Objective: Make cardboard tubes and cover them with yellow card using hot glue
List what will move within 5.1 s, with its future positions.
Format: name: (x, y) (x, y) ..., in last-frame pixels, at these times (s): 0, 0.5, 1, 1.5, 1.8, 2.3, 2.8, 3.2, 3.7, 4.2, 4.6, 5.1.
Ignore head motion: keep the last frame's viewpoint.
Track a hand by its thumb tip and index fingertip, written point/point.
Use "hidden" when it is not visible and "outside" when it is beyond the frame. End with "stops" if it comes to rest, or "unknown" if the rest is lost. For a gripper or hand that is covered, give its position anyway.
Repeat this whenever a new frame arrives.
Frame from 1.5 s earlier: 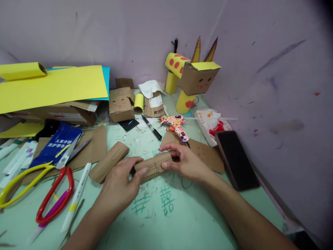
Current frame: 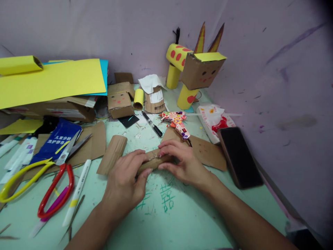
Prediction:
brown cardboard tube: (153, 160) (153, 160) (151, 161) (157, 168) (161, 167) (162, 173) (162, 173) (161, 174) (161, 177) (146, 165) (153, 151) (150, 147)
brown cardboard tube: (112, 155) (112, 155) (112, 155) (112, 155) (112, 155) (112, 155) (112, 155) (112, 155) (112, 155) (112, 155) (112, 155) (128, 149)
left hand: (147, 169)/(149, 160) (149, 169)/(150, 160) (140, 158)/(143, 154) (149, 175)/(151, 160) (148, 176)/(157, 166) (154, 181)/(161, 172) (154, 183)/(159, 165) (155, 182)/(160, 166) (159, 185)/(160, 168) (137, 162)/(150, 162) (116, 153)/(104, 141) (130, 156)/(121, 139)
right hand: (158, 166)/(159, 158) (159, 166)/(159, 159) (162, 167)/(163, 162) (166, 173)/(156, 159) (175, 172)/(160, 158) (171, 180)/(162, 166) (169, 183)/(160, 165) (167, 184)/(160, 165) (174, 186)/(169, 154) (158, 203)/(143, 151) (148, 168)/(151, 139) (149, 162)/(152, 138)

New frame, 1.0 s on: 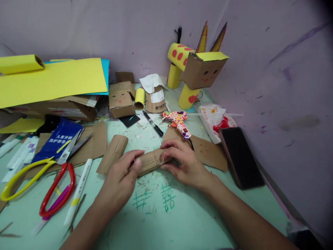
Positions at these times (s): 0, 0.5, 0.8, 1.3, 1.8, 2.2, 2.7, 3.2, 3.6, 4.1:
brown cardboard tube: (152, 160) (157, 168) (161, 167) (163, 173) (163, 173) (162, 174) (162, 177) (147, 165) (154, 150) (151, 147)
brown cardboard tube: (113, 154) (113, 154) (113, 154) (113, 154) (113, 154) (113, 154) (113, 154) (113, 154) (113, 154) (128, 149)
left hand: (141, 158)/(143, 154) (149, 175)/(152, 160) (149, 176)/(158, 166) (155, 181)/(161, 172) (155, 183)/(160, 165) (156, 182)/(161, 165) (160, 185)/(161, 168) (138, 162)/(151, 161) (117, 153)/(105, 140) (131, 156)/(121, 138)
right hand: (163, 167)/(163, 162) (167, 173)/(157, 159) (176, 172)/(160, 158) (172, 179)/(162, 166) (170, 183)/(161, 165) (167, 183)/(161, 164) (175, 186)/(169, 154) (159, 203)/(143, 151) (148, 167)/(152, 139) (149, 162)/(152, 138)

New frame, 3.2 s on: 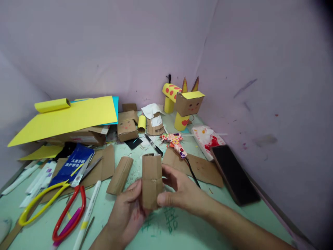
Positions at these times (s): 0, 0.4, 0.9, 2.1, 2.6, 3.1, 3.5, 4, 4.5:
brown cardboard tube: (152, 181) (157, 169) (154, 166) (155, 169) (154, 173) (157, 171) stops
brown cardboard tube: (120, 175) (120, 175) (135, 169) (139, 169) (138, 173) (139, 173) (138, 173) (139, 173) (142, 172)
left hand: (144, 179)/(155, 179) (126, 172)/(116, 162) (138, 175)/(129, 159) (144, 179)/(140, 165) (144, 177)/(137, 161) (140, 175)/(136, 162) (140, 175)/(139, 162) (140, 177)/(138, 163) (139, 182)/(136, 167)
right hand: (162, 205)/(148, 170) (153, 184)/(155, 159) (153, 180)/(155, 158) (154, 180)/(150, 163) (156, 186)/(148, 164) (155, 185)/(152, 165) (156, 184)/(152, 166) (156, 180)/(151, 166) (153, 187)/(154, 164)

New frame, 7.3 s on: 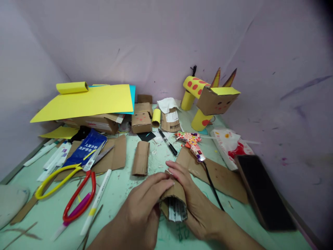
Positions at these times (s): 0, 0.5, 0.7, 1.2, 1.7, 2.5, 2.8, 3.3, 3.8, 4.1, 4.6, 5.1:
brown cardboard tube: (172, 198) (170, 184) (167, 182) (166, 181) (167, 179) (174, 182) (176, 188) (175, 188) (175, 188) (176, 188) (175, 184) (174, 184)
left hand: (154, 204)/(174, 183) (161, 182)/(154, 161) (163, 181)/(153, 160) (166, 184)/(154, 158) (165, 181)/(150, 159) (164, 180)/(149, 192) (170, 185)/(161, 196) (173, 191)/(169, 196) (175, 194)/(171, 196) (172, 193)/(163, 198) (169, 186)/(156, 194) (165, 183)/(150, 189)
right hand: (177, 207)/(170, 172) (175, 181)/(169, 164) (174, 181)/(166, 162) (177, 198)/(166, 158) (179, 198)/(170, 156) (199, 175)/(200, 155) (187, 187)/(188, 165) (182, 190)/(184, 164) (181, 192)/(185, 171) (182, 190)/(185, 170) (194, 181)/(196, 169) (194, 186)/(195, 174)

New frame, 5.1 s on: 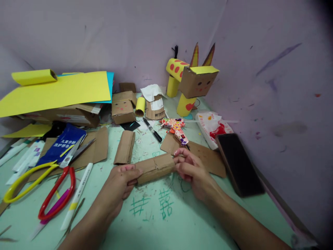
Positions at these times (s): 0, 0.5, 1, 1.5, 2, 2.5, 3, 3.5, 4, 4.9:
brown cardboard tube: (155, 169) (154, 166) (155, 164) (152, 161) (165, 157) (161, 160) (162, 160) (160, 160) (161, 163) (158, 157)
brown cardboard tube: (124, 147) (124, 147) (124, 147) (124, 147) (124, 147) (128, 161) (139, 166) (139, 165) (139, 178) (138, 168)
left hand: (146, 169)/(131, 176) (147, 172)/(141, 157) (150, 170)/(155, 161) (147, 165)/(146, 159) (129, 144)/(119, 137) (135, 168)/(131, 158) (145, 177)/(145, 165) (146, 177)/(145, 164) (150, 183)/(148, 167) (143, 180)/(144, 166)
right hand: (174, 168)/(176, 157) (161, 172)/(156, 159) (161, 168)/(155, 162) (157, 176)/(166, 144) (160, 168)/(167, 143) (156, 173)/(160, 147) (158, 174)/(159, 149) (156, 175)/(154, 153) (157, 171)/(152, 160) (153, 179)/(155, 155)

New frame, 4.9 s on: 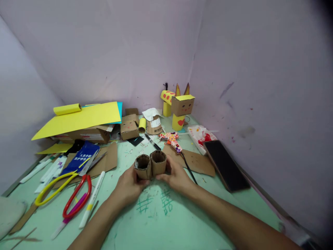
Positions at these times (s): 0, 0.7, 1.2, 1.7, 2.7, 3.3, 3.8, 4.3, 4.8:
brown cardboard tube: (159, 162) (158, 162) (150, 166) (155, 167) (139, 166) stops
brown cardboard tube: (143, 167) (142, 166) (128, 162) (138, 166) (125, 159) (125, 159) (125, 159) (116, 156) (112, 157)
short yellow-covered tube: (142, 125) (142, 125) (142, 125) (142, 125) (140, 124) (78, 88) (73, 103) stops
left hand: (147, 182)/(147, 171) (150, 179)/(145, 165) (137, 161)/(132, 161) (146, 167)/(147, 159) (120, 164)/(121, 165) unknown
right hand: (155, 179)/(156, 160) (154, 178)/(155, 162) (155, 170)/(151, 158) (155, 182)/(151, 154) (138, 128)/(140, 125) (91, 86)/(92, 83) (128, 109)/(129, 110) unknown

